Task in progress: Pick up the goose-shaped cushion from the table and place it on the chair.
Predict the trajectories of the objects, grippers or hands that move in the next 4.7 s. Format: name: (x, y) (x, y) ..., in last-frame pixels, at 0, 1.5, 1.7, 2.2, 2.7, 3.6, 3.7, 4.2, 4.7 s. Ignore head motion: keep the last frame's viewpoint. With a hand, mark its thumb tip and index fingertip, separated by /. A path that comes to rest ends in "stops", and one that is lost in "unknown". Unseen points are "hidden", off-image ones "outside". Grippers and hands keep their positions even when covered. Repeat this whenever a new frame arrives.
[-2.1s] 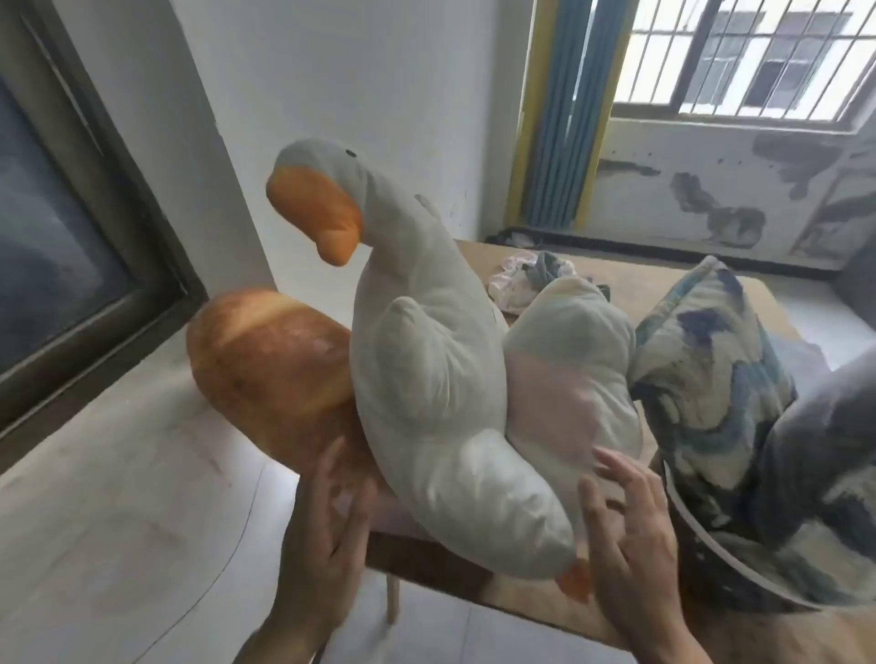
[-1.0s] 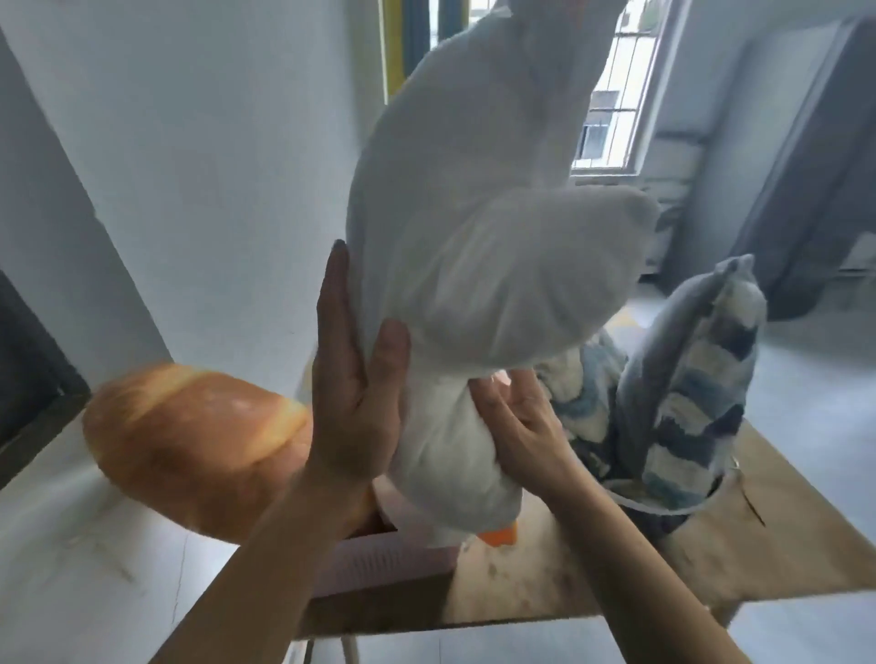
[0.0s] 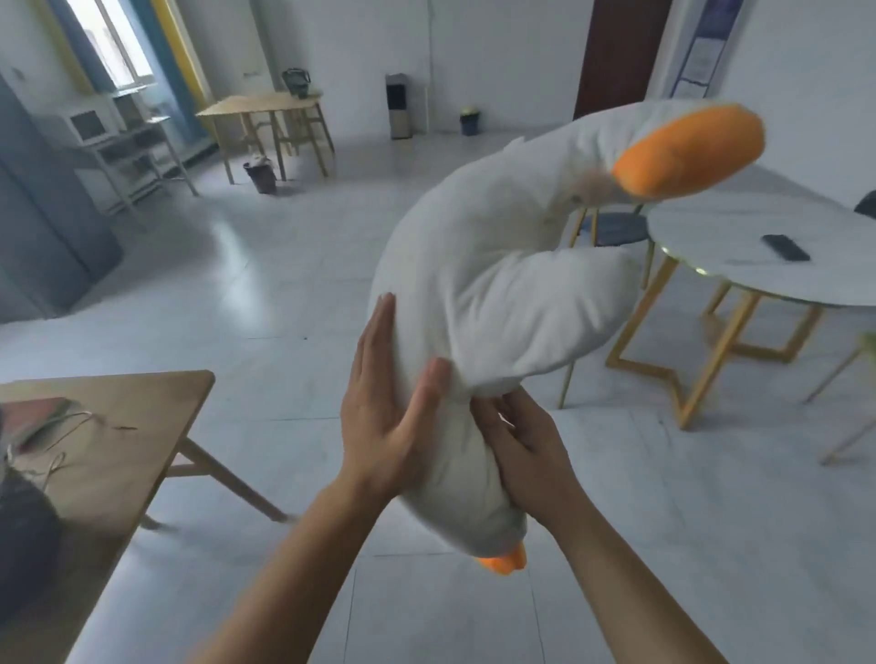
white goose-shaped cushion: (472, 315) (467, 108) (467, 103) (540, 101) (604, 96) (624, 157) (619, 172) (610, 186) (613, 176)
left hand: (437, 357)/(387, 292) (444, 118)/(449, 127) (448, 115)/(452, 124) (525, 102)/(527, 115) (589, 101)/(594, 106) (610, 164)/(610, 160) (605, 176)/(604, 172) (600, 188)/(593, 188) (597, 165)/(595, 165)
right hand: (478, 393)/(460, 378) (474, 127)/(490, 125) (473, 118)/(488, 119) (540, 115)/(557, 126) (604, 108)/(612, 116) (620, 175)/(631, 175) (613, 190)/(623, 192) (602, 202)/(613, 206) (598, 174)/(606, 174)

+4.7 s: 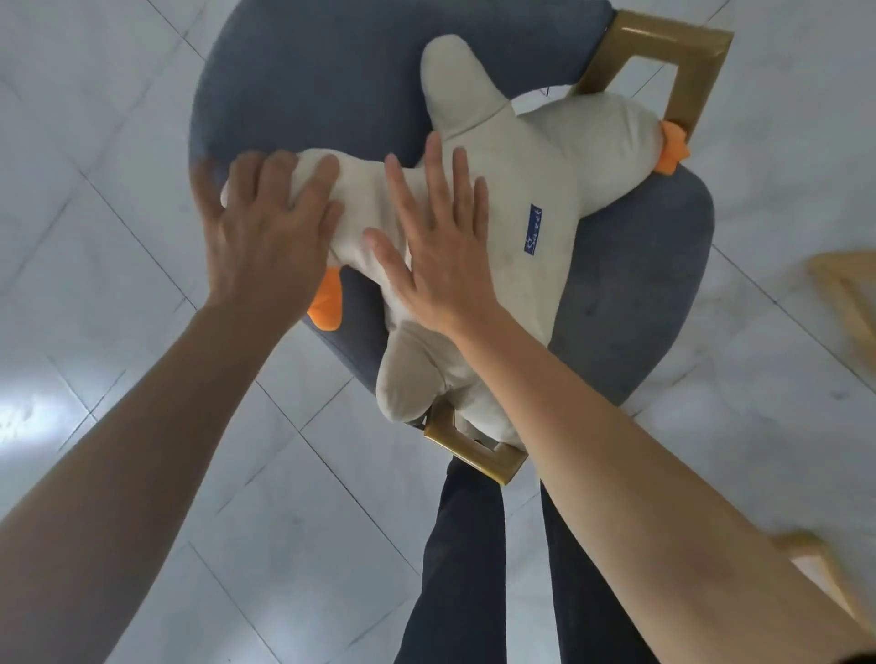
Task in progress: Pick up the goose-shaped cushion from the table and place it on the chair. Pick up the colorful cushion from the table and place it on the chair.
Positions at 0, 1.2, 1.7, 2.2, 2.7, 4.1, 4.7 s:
white goose-shaped cushion: (465, 246) (461, 246) (467, 225) (469, 254) (466, 261) outside hidden
left hand: (321, 197)/(306, 164) (467, 270)/(445, 202) (510, 141)/(488, 80) (442, 393)/(459, 343) (423, 402)/(422, 356) outside outside
right hand: (371, 233)/(397, 169) (571, 180)/(588, 129) (472, 331)/(511, 267) (495, 421)/(527, 364) (515, 428)/(561, 376) outside outside

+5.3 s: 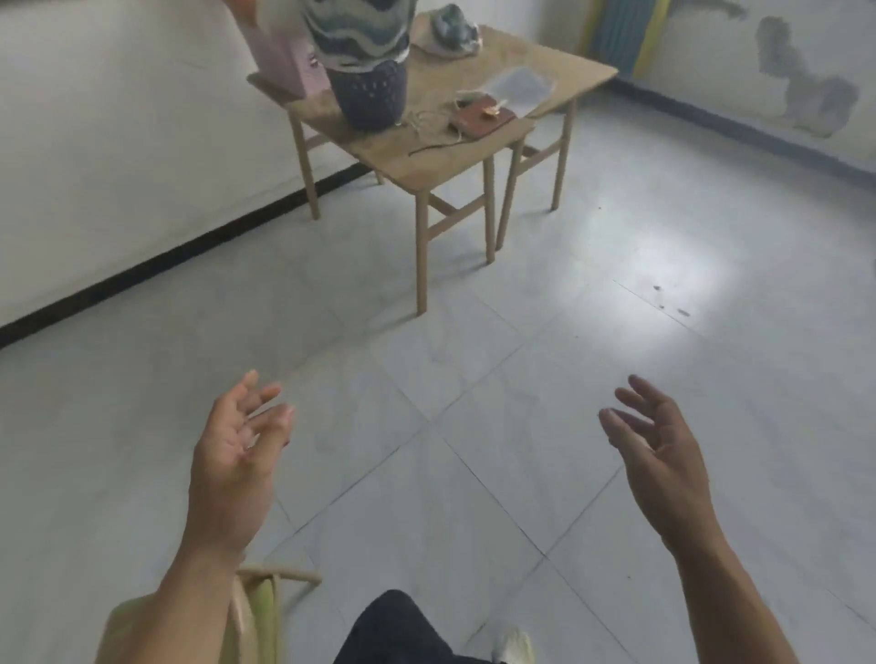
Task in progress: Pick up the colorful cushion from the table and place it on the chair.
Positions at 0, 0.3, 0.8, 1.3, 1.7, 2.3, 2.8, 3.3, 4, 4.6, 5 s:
pastel striped cushion: (285, 16) (285, 16) (285, 16) (285, 16) (285, 16) (285, 16) outside outside outside (48, 41) outside
bread-shaped cushion: (242, 10) (242, 10) (242, 10) (242, 10) (242, 10) (242, 10) (242, 10) outside outside hidden hidden
left hand: (282, 406)/(257, 368) (199, 348)/(163, 339) (159, 191)/(137, 183) (128, 89)/(114, 87) (112, 62)/(103, 59) outside outside outside outside outside outside/(9, 72)
right hand: (607, 412)/(628, 374) (428, 281)/(436, 253) (330, 138)/(340, 122) (249, 74)/(258, 66) (209, 53)/(220, 45) (250, 7)/(265, 4) outside outside outside outside outside

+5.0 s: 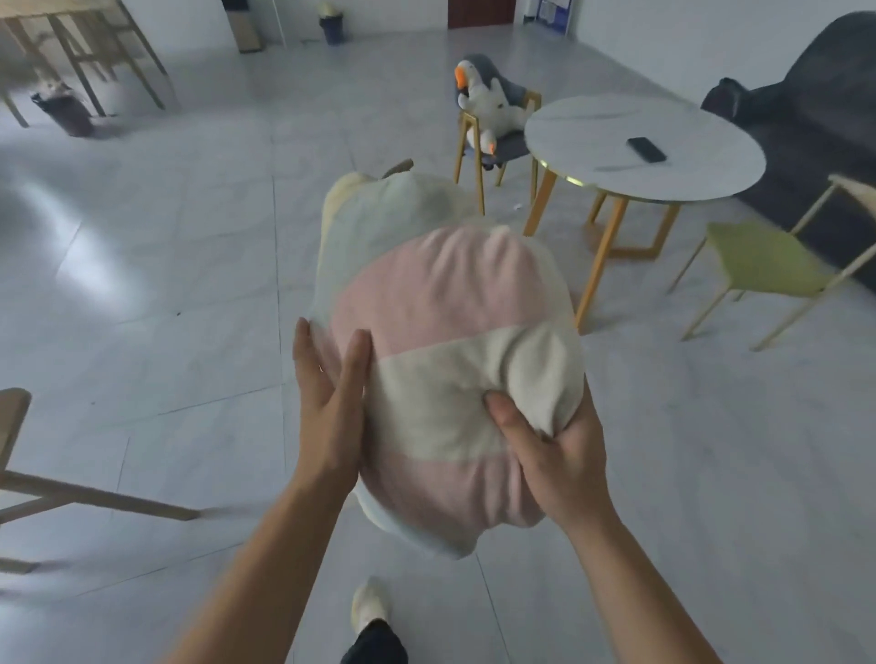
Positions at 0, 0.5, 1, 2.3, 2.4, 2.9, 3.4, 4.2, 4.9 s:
pastel striped cushion: (445, 356) (422, 177) (464, 152) (426, 217) (429, 218) (416, 209) (414, 212) (408, 213) (405, 223)
left hand: (362, 333)/(315, 308) (392, 145)/(411, 165) (432, 120)/(438, 125) (420, 195)/(403, 184) (420, 194)/(402, 186) (412, 181)/(407, 169) (418, 189)/(420, 185) (411, 205)/(413, 193) (433, 198)/(433, 197)
right hand: (488, 395)/(528, 352) (424, 169)/(445, 139) (490, 112)/(493, 129) (446, 225)/(453, 233) (450, 223)/(459, 234) (435, 217)/(436, 225) (436, 197)/(446, 205) (406, 223)/(424, 231) (426, 216)/(435, 224)

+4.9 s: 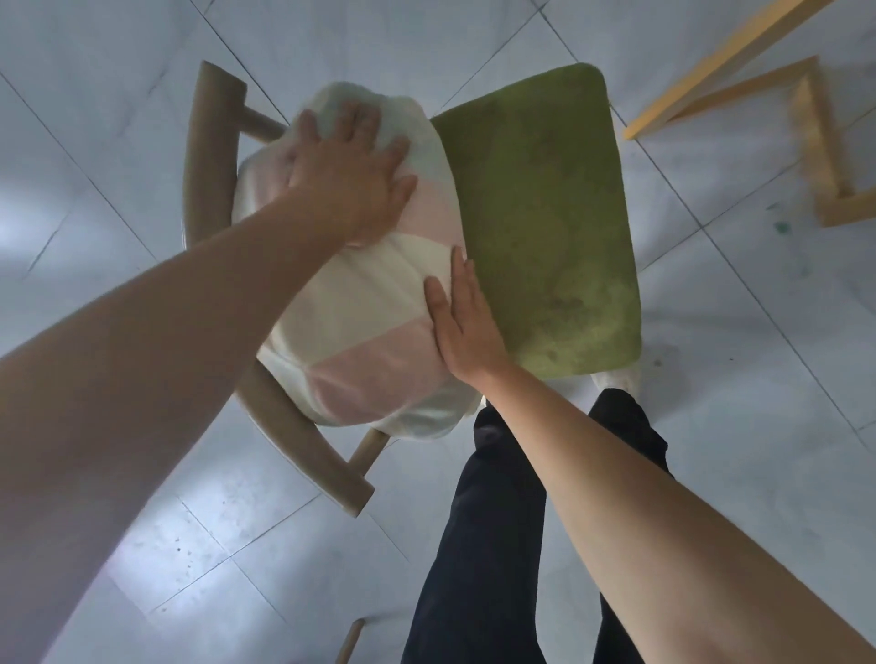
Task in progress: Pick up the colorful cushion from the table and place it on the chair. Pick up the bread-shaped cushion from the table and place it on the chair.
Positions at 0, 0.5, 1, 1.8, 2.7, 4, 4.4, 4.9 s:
pastel striped cushion: (367, 271) (363, 268) (358, 267) (369, 334) stops
left hand: (411, 172)/(399, 129) (405, 174)/(392, 122) (359, 328)/(343, 268) outside outside outside outside outside
right hand: (430, 280)/(457, 246) (430, 222)/(459, 205) (424, 372)/(487, 330) (632, 634)/(659, 402) outside outside outside outside

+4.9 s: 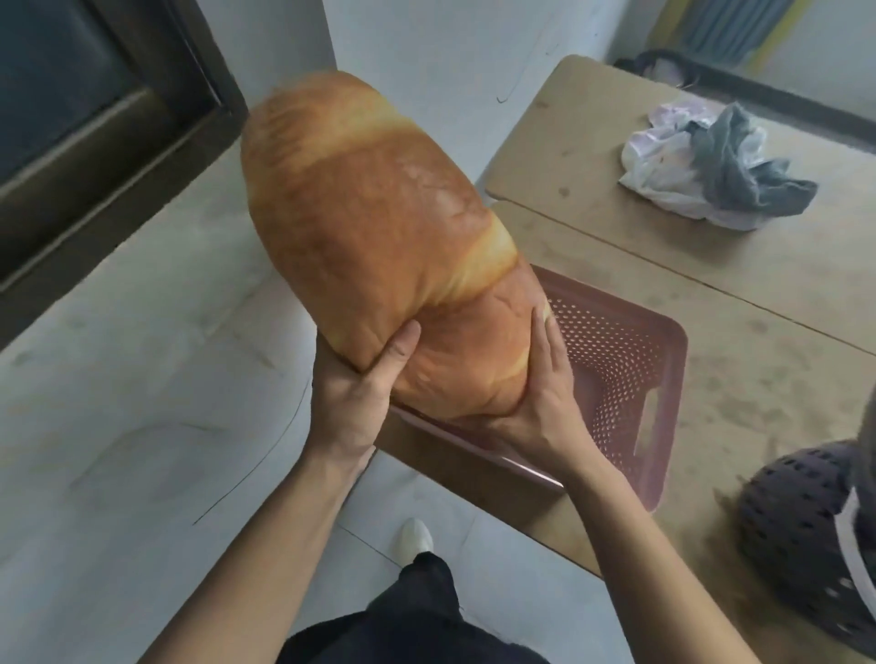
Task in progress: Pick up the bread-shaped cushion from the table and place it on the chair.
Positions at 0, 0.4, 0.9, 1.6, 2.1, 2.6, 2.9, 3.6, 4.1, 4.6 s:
bread-shaped cushion: (394, 253) (577, 140) outside hidden hidden hidden hidden hidden hidden hidden
left hand: (421, 327)/(373, 287) (531, 255)/(471, 176) unknown
right hand: (454, 424)/(540, 304) (612, 386)/(643, 372) unknown

